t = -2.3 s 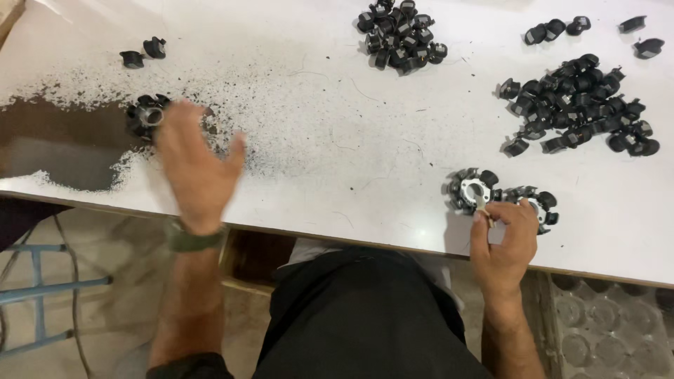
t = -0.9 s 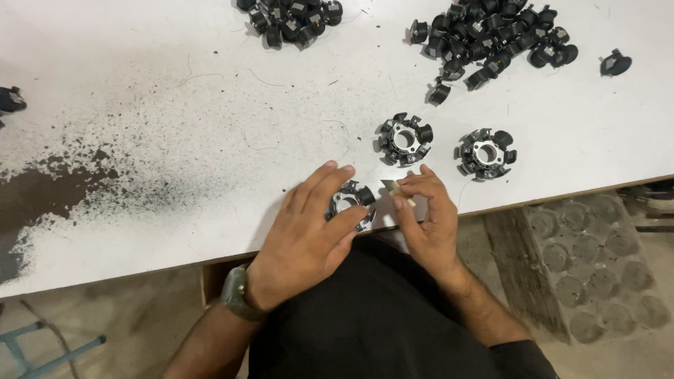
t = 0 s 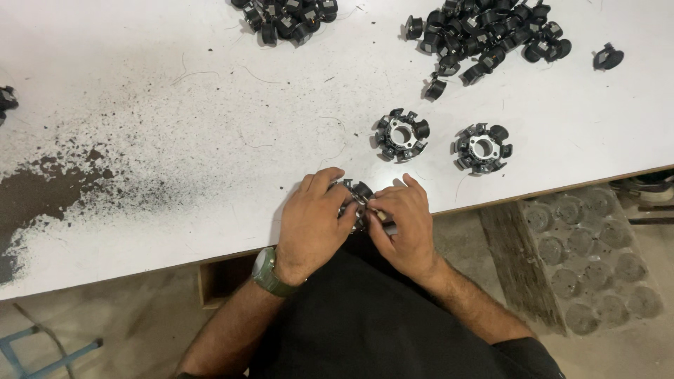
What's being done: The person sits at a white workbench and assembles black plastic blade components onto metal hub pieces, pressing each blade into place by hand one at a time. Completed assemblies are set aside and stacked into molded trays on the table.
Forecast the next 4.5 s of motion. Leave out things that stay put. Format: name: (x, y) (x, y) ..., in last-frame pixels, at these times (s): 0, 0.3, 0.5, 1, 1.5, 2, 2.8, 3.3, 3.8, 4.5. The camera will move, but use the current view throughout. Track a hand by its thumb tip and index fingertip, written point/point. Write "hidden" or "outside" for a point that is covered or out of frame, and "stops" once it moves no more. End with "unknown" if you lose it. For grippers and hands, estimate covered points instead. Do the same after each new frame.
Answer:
metal hub ring with black poles: (351, 204) (350, 206) (347, 205) (352, 202) (349, 205) (353, 206) (356, 209) (355, 212) (355, 210) (378, 190)
small blade with taped grip: (377, 213) (374, 214) (373, 212) (376, 212) (387, 208) (379, 203) (377, 200) (374, 214) (371, 217) (439, 186)
left hand: (351, 209)/(344, 199) (347, 207)/(345, 197) (352, 211)/(347, 203) (352, 204)/(345, 200) (327, 187)/(315, 176) (349, 202)/(339, 192) (348, 204)/(350, 191) (343, 206)/(343, 193) (342, 208)/(343, 197) (391, 220)/(384, 161)
right hand: (370, 215)/(372, 203) (366, 217)/(365, 202) (368, 217)/(368, 203) (371, 215)/(371, 203) (379, 207)/(384, 200) (371, 203)/(374, 193) (369, 200)/(371, 190) (367, 215)/(367, 204) (364, 215)/(365, 206) (440, 195)/(444, 191)

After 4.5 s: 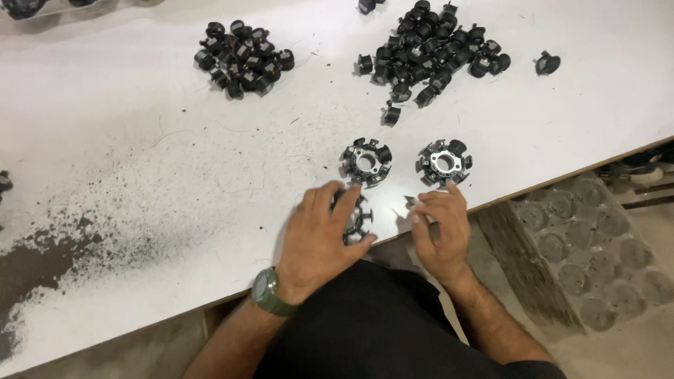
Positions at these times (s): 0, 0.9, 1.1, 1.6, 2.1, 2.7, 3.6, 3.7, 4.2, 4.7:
metal hub ring with black poles: (353, 216) (577, 112) (661, 67) hidden hidden hidden hidden hidden hidden hidden
metal hub ring with black poles: (365, 162) (579, 117) (659, 71) hidden hidden hidden hidden hidden hidden hidden
metal hub ring with black poles: (444, 163) (578, 122) (656, 77) hidden hidden hidden hidden hidden hidden hidden
small blade with taped grip: (414, 203) (568, 196) (563, 196) (505, 159) (258, 135) (298, 282) (386, 209) (391, 211) (350, 205) (346, 210)
black plastic bobbin: hidden hidden hidden hidden hidden hidden (291, 217) (291, 217) (298, 234) (337, 231)
left hand: (373, 243)/(356, 187) (563, 164)/(592, 85) (484, 216)/(501, 166) (231, 327)/(220, 314) (154, 267)/(148, 264) (56, 152)/(8, 127) (266, 217)/(254, 237) (282, 222)/(264, 230) (310, 233)/(311, 219) (311, 259)/(309, 254)
right hand: (416, 212)/(419, 208) (565, 209)/(583, 205) (564, 202)/(578, 200) (508, 165)/(518, 165) (244, 136)/(240, 119) (305, 290)/(290, 279) (397, 193)/(397, 213) (408, 191)/(397, 213) (354, 230)/(352, 216) (341, 246)/(344, 223)

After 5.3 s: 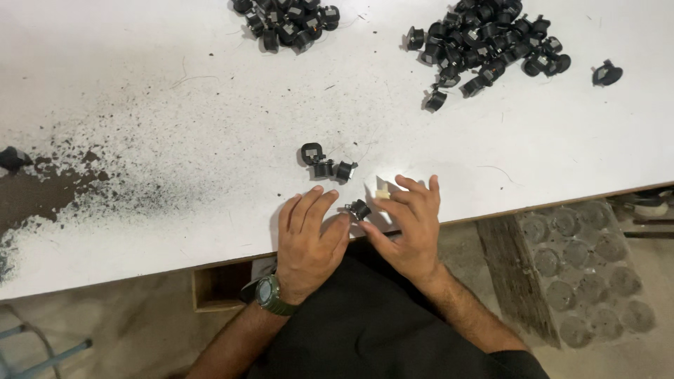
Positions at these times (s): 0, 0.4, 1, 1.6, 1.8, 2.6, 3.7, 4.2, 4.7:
small blade with taped grip: (382, 189) (372, 231) (371, 233) (366, 228) (363, 227) (363, 200) (370, 223) (366, 229) (429, 193)
black plastic bobbin: (359, 210) (360, 209) (360, 210) (358, 210) (358, 210) (358, 215) (359, 214) (359, 215) (408, 172)
left hand: (347, 224)/(344, 217) (349, 226)/(346, 218) (351, 222)/(349, 217) (348, 224)/(348, 215) (347, 225)/(347, 216) (346, 216)/(343, 208) (342, 225)/(337, 223) (347, 227)/(342, 224) (351, 203)/(341, 180)
right hand: (365, 224)/(377, 206) (369, 233)/(372, 229) (368, 234)/(369, 228) (364, 234)/(368, 233) (364, 234)/(365, 231) (355, 230)/(360, 207) (365, 236)/(370, 231) (364, 234)/(367, 228) (416, 191)/(421, 184)

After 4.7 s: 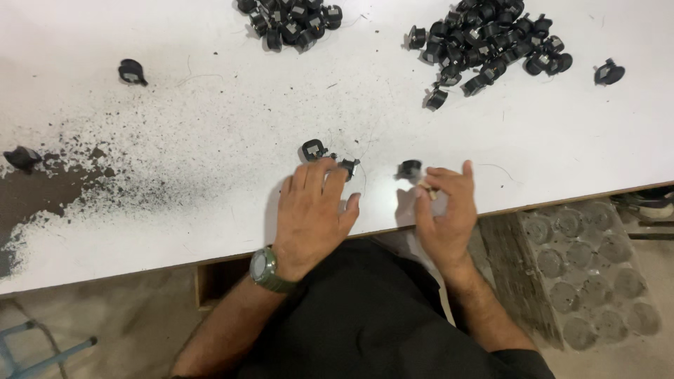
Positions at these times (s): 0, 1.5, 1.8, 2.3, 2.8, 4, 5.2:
small blade with taped grip: (430, 191) (368, 193) (364, 232) (365, 236) (361, 236) (367, 197) (369, 237)
black plastic bobbin: (410, 169) (506, 82) stops
black plastic bobbin: (348, 168) (351, 212) (350, 213) (351, 213) (348, 212) (353, 214) (358, 215)
left hand: (353, 200)/(343, 177) (340, 228)/(339, 219) (339, 230)/(338, 222) (347, 232)/(346, 229) (341, 227)/(341, 221) (336, 223)/(336, 214) (347, 228)/(343, 224)
right hand: (417, 188)/(422, 181) (355, 229)/(361, 204) (361, 238)/(365, 228) (359, 236)/(361, 231) (360, 240)/(362, 236) (355, 228)/(360, 208) (364, 236)/(365, 227)

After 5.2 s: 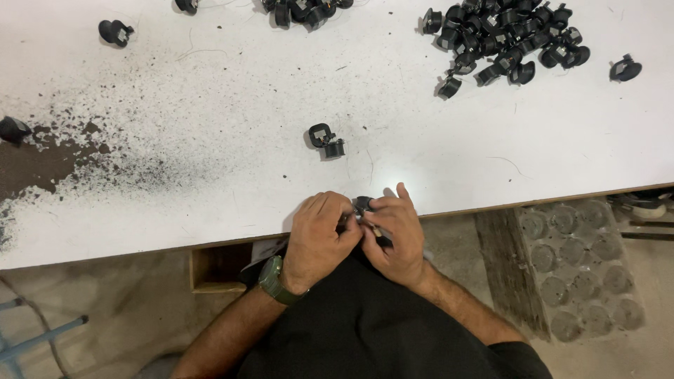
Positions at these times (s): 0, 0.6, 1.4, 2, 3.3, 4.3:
small blade with taped grip: (372, 226) (395, 208) (367, 186) (376, 178) (374, 224) (369, 222)
black plastic bobbin: (362, 204) (378, 185) (488, 90) stops
black plastic bobbin: (334, 148) (334, 148) (342, 191) (367, 197) (363, 200) (361, 202)
black plastic bobbin: (319, 135) (319, 135) (326, 178) (329, 172) stops
left hand: (350, 217)/(346, 213) (342, 210)/(341, 202) (349, 200)/(333, 190) (345, 214)/(357, 192) (350, 218)/(351, 211) (349, 217)/(349, 208)
right hand: (367, 225)/(369, 216) (384, 203)/(384, 192) (359, 219)/(360, 194) (363, 212)/(370, 187) (369, 224)/(371, 218) (367, 224)/(367, 223)

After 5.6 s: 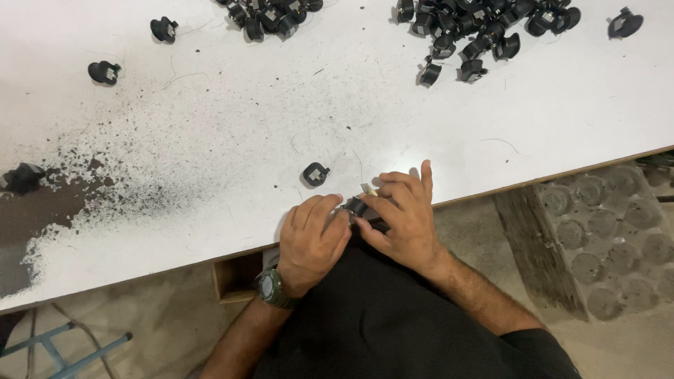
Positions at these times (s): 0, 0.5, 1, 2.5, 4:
small blade with taped grip: (368, 191) (366, 191) (376, 184) (366, 216) (365, 181)
black plastic bobbin: (356, 206) (355, 208) (357, 203) (361, 203) (434, 112)
black plastic bobbin: (315, 175) (315, 175) (315, 175) (315, 175) (362, 204)
left hand: (346, 219)/(343, 211) (339, 213)/(336, 207) (342, 210)/(339, 195) (348, 212)/(345, 207) (348, 212)/(352, 198)
right hand: (358, 220)/(362, 198) (360, 222)/(361, 200) (369, 217)/(368, 194) (369, 225)/(366, 219) (362, 216)/(360, 191)

